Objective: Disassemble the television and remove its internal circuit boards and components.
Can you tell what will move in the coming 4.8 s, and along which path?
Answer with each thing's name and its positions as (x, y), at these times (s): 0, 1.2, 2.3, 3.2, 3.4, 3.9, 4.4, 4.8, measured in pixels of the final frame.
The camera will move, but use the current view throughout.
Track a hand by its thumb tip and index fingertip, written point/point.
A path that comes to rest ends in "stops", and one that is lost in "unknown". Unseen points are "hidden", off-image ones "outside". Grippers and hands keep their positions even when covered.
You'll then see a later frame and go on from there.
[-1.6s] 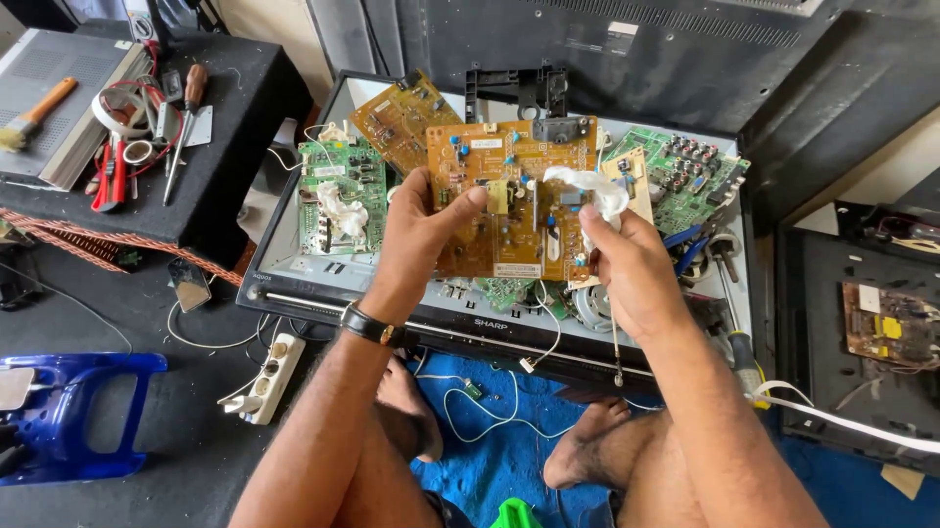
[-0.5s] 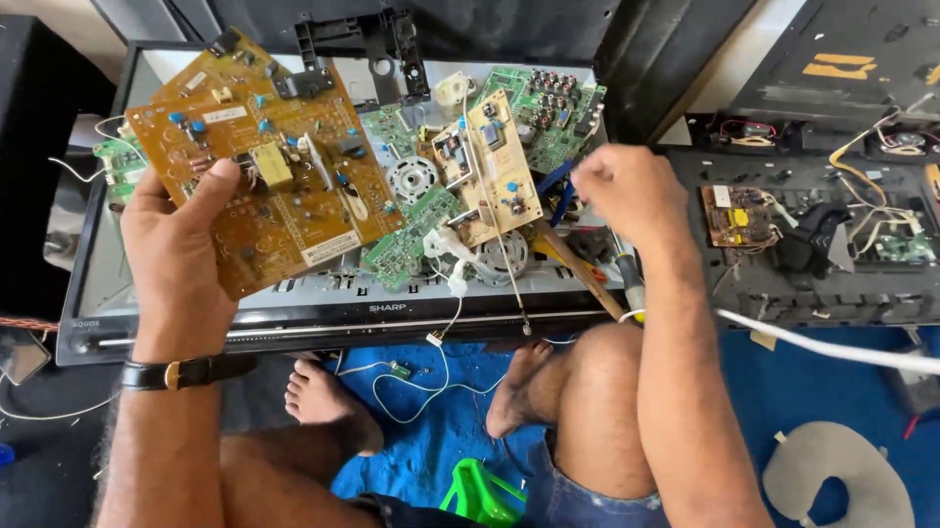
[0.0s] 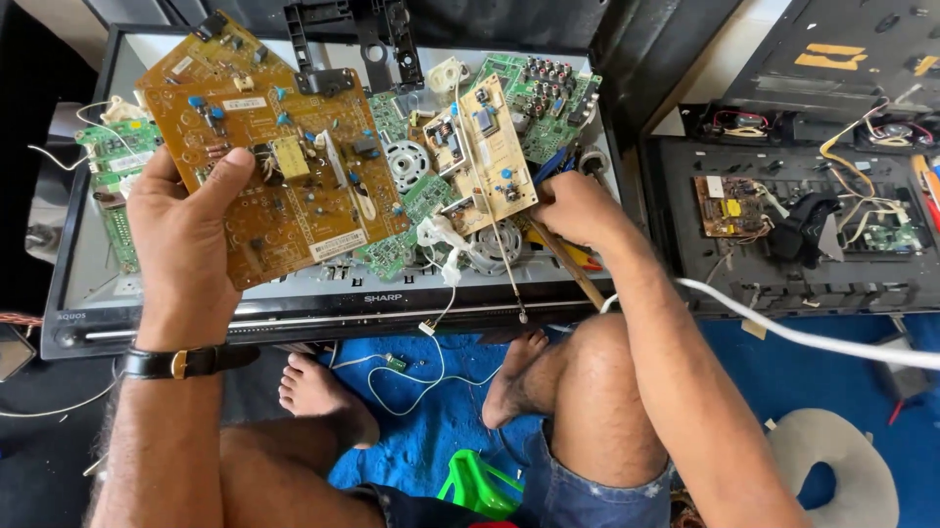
large brown circuit board with yellow transformer: (286, 173) (293, 166) (298, 174) (302, 177) (303, 178) (285, 183) (270, 169) (265, 165)
green circuit board with AV jacks: (543, 100) (543, 100) (543, 100) (472, 40) (463, 30) (482, 45) (436, 20) (436, 20)
beige circuit board with green underside: (479, 158) (489, 160) (489, 160) (489, 160) (489, 160) (489, 160) (455, 148) (457, 92)
left hand: (247, 156)/(227, 140) (259, 147)/(242, 138) (264, 155)/(245, 140) (268, 158)/(247, 136) (267, 159)/(244, 133) (251, 162)/(232, 146) (237, 139)/(216, 134) (226, 146)/(208, 135)
right hand: (533, 214)/(531, 219) (600, 150)/(613, 174) (674, 103)/(668, 75) (515, 71)/(507, 35) (506, 63)/(493, 22) (524, 68)/(527, 39) (455, 240)/(448, 156) (475, 95)/(472, 70)

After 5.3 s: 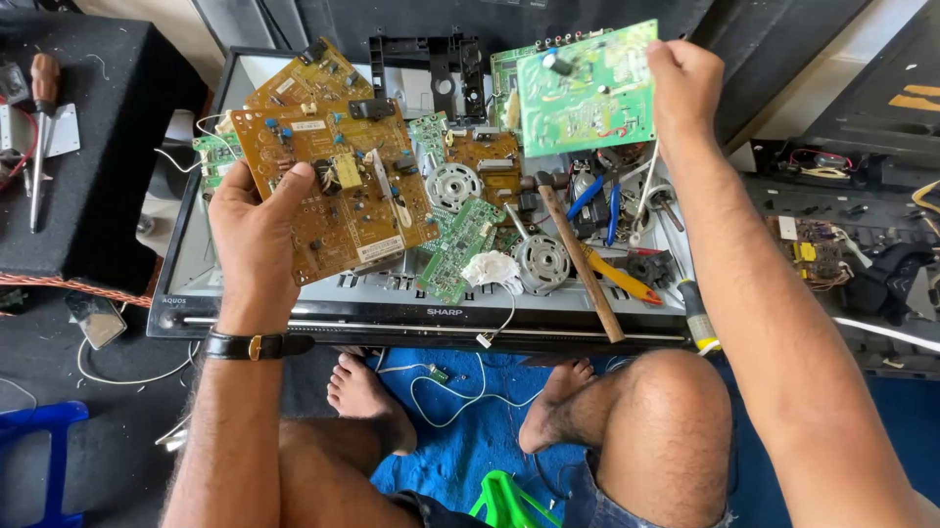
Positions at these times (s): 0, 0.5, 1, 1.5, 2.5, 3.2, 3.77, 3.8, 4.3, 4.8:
large brown circuit board with yellow transformer: (338, 188) (300, 177) (307, 183) (301, 181) (306, 177) (314, 174) (310, 175) (312, 175) (319, 180) (321, 177)
long narrow green circuit board: (460, 251) (460, 251) (439, 255) (486, 110) stops
small green circuit board with white wire: (444, 229) (444, 229) (444, 229) (444, 229) (501, 95) (552, 122) stops
round silver motor with shaft: (543, 260) (543, 260) (543, 260) (543, 260) (543, 260) (529, 258) (540, 167) (543, 162) stops
hammer with wooden handle: (579, 258) (579, 258) (579, 258) (579, 258) (579, 258) (579, 258) (579, 258) (579, 258) (573, 262) (589, 204)
left hand: (307, 167)/(293, 159) (264, 162)/(249, 150) (284, 154)/(265, 146) (275, 151)/(259, 142) (282, 145)/(265, 138) (290, 146)/(272, 141) (288, 147)/(270, 141) (288, 147)/(270, 140) (288, 160)/(272, 152) (289, 160)/(275, 154)
right hand: (653, 45)/(669, 82) (622, 86)/(661, 35) (460, 235)/(473, 194) (548, 93)/(555, 98) (544, 110)/(553, 114) (526, 282)/(545, 234) (535, 165)/(541, 166) (539, 154)/(543, 158) (540, 242)/(568, 240) (551, 188)/(558, 192)

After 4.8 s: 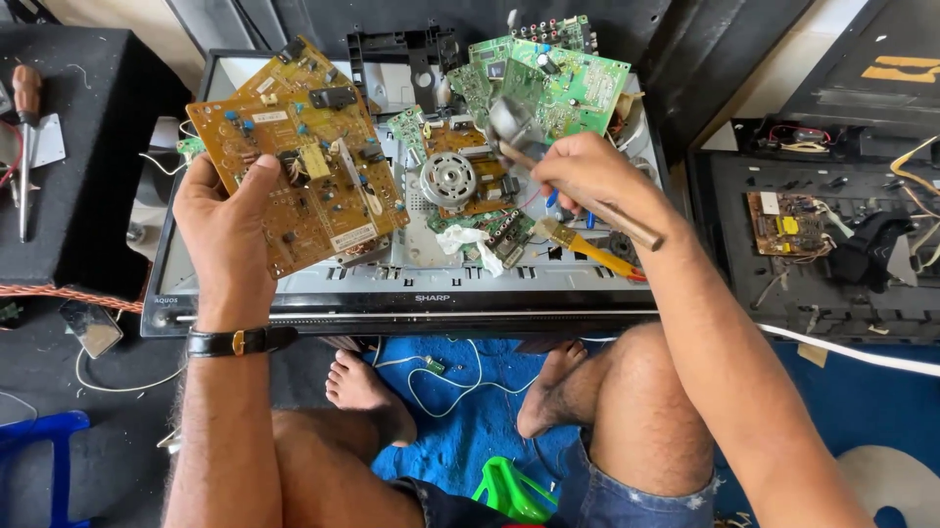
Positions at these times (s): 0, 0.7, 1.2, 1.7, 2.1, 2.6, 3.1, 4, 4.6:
large brown circuit board with yellow transformer: (304, 176) (303, 177) (300, 174) (306, 177) (306, 177) (297, 175) (280, 175) (294, 177) (296, 174)
green circuit board with AV jacks: (526, 41) (526, 41) (526, 41) (526, 41) (504, 30) (477, 48) (437, 91) (442, 72) (442, 72)
beige circuit board with green underside: (568, 91) (568, 91) (568, 91) (556, 94) (535, 89) (491, 106) (467, 153) (477, 122) (477, 122)
hammer with wooden handle: (573, 191) (652, 131) (662, 139) (633, 167) (607, 147) (562, 162) (511, 196) (634, 163) (626, 181)
black plastic frame: (404, 66) (404, 66) (404, 66) (404, 66) (404, 66) (377, 70) (356, 63) (354, 50) (354, 50)
left hand: (271, 160)/(256, 155) (272, 160)/(257, 152) (269, 157)/(255, 147) (273, 157)/(258, 154) (277, 157)/(264, 151) (264, 157)/(248, 153) (248, 162)/(232, 166) (265, 163)/(248, 152) (268, 157)/(251, 152)
right hand: (535, 177)/(542, 180) (643, 111)/(642, 116) (654, 123)/(648, 120) (609, 126)/(622, 142) (585, 119)/(584, 133) (537, 139)/(541, 150) (481, 177)/(489, 183) (618, 156)/(625, 158) (602, 141)/(598, 144)

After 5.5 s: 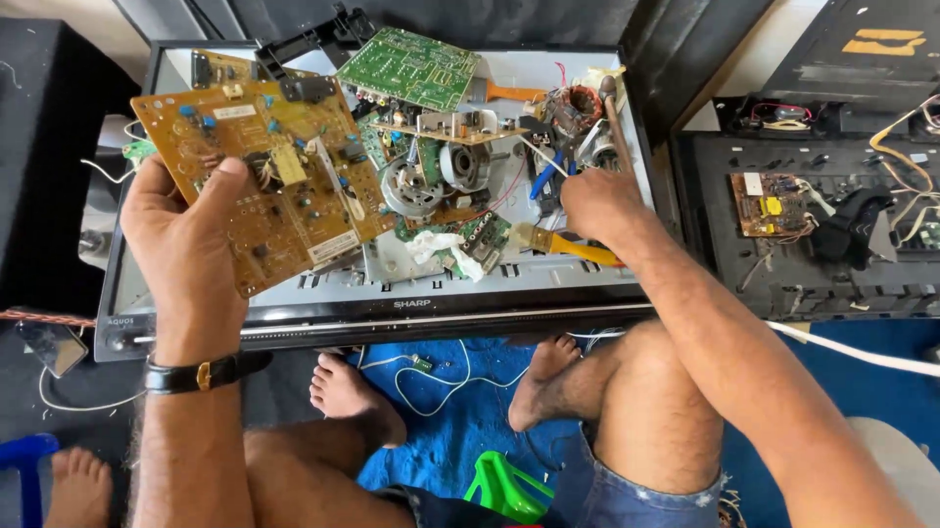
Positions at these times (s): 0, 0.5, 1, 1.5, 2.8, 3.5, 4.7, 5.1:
large brown circuit board with yellow transformer: (272, 182) (285, 175) (292, 175) (313, 176) (317, 180) (327, 177) (348, 77) (320, 100)
small dark metal blade: hidden hidden hidden hidden hidden (554, 145) hidden (433, 149)
left hand: (238, 164)/(214, 162) (253, 154)/(234, 139) (260, 157)/(243, 146) (277, 149)/(258, 140) (275, 153)/(259, 138) (288, 153)/(275, 139) (215, 189)/(305, 102) (241, 134)/(283, 103)
right hand: (581, 222)/(580, 225) (589, 226)/(586, 227) (582, 233)/(583, 226) (581, 228)/(577, 220) (577, 229)/(574, 225) (550, 164)/(562, 159) (454, 117)/(463, 104) (448, 143)/(447, 125)

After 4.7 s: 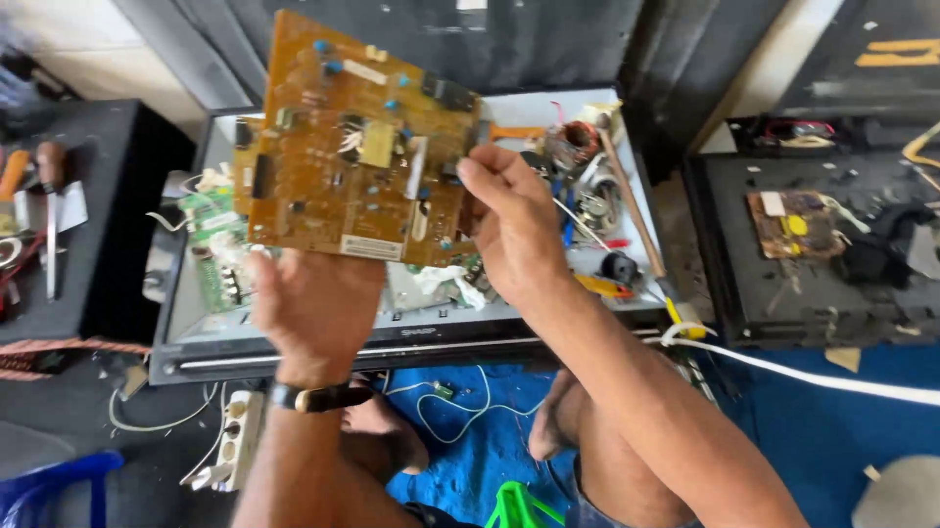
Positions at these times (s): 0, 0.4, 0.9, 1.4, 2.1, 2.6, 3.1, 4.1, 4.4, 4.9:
large brown circuit board with yellow transformer: (364, 144) (342, 164) (348, 196) (363, 201) (387, 207) (397, 212) (401, 214) (421, 216) (412, 210) (407, 216)
small dark metal blade: hidden (447, 200) (454, 166) (446, 202) hidden hidden hidden hidden hidden hidden
left hand: (246, 253)/(327, 168) (271, 200)/(310, 167) (296, 208)/(291, 199) (338, 204)/(339, 195) (360, 199)/(358, 195) (372, 200)/(383, 210) (383, 198)/(397, 207) (408, 205)/(418, 215) (397, 186)/(407, 207) (391, 192)/(401, 216)
right hand: (464, 171)/(474, 157) (460, 194)/(460, 176) (472, 171)/(460, 150) (459, 196)/(442, 188) (462, 205)/(448, 207) (457, 215)/(447, 221) (451, 227)/(444, 232) (464, 240)/(461, 243) (464, 226)/(452, 226) (451, 230)/(441, 229)

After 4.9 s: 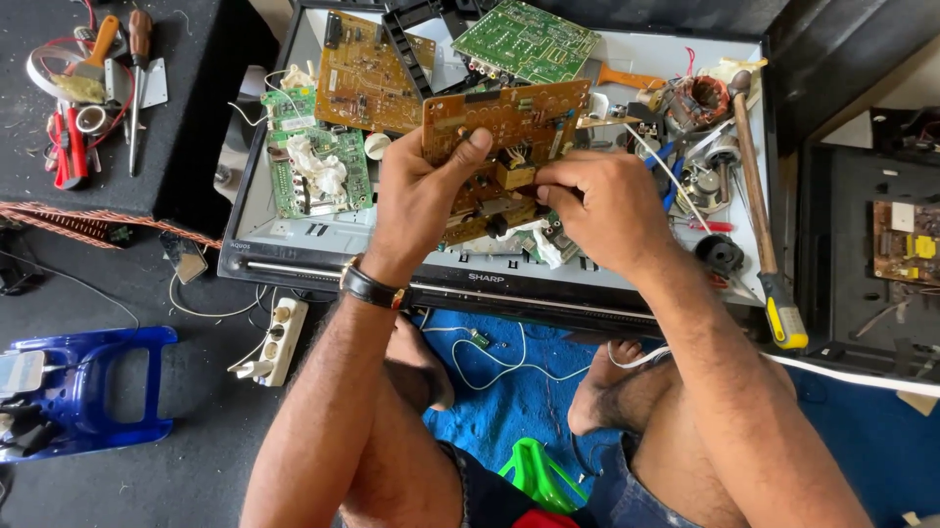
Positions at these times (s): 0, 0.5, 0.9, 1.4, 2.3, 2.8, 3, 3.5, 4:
large brown circuit board with yellow transformer: (501, 158) (517, 139) (526, 124) (493, 110) (523, 110) (501, 108) (497, 110) (463, 91) (466, 90)
small dark metal blade: hidden hidden (572, 196) (556, 155) (551, 153) (539, 151) (546, 152) (511, 185) (515, 165)
left hand: (491, 128)/(492, 157) (507, 145)/(504, 159) (499, 134)/(504, 136) (464, 121)/(474, 120) (501, 122)/(503, 107) (472, 121)/(478, 110) (471, 115)/(481, 124) (414, 86)/(365, 135) (406, 90)/(420, 75)
right hand: (535, 183)/(525, 180) (536, 192)/(529, 183) (553, 172)/(547, 165) (567, 161)/(567, 148) (562, 160)/(556, 151) (552, 163)/(546, 149) (550, 163)/(549, 148) (517, 203)/(516, 180) (527, 176)/(526, 163)

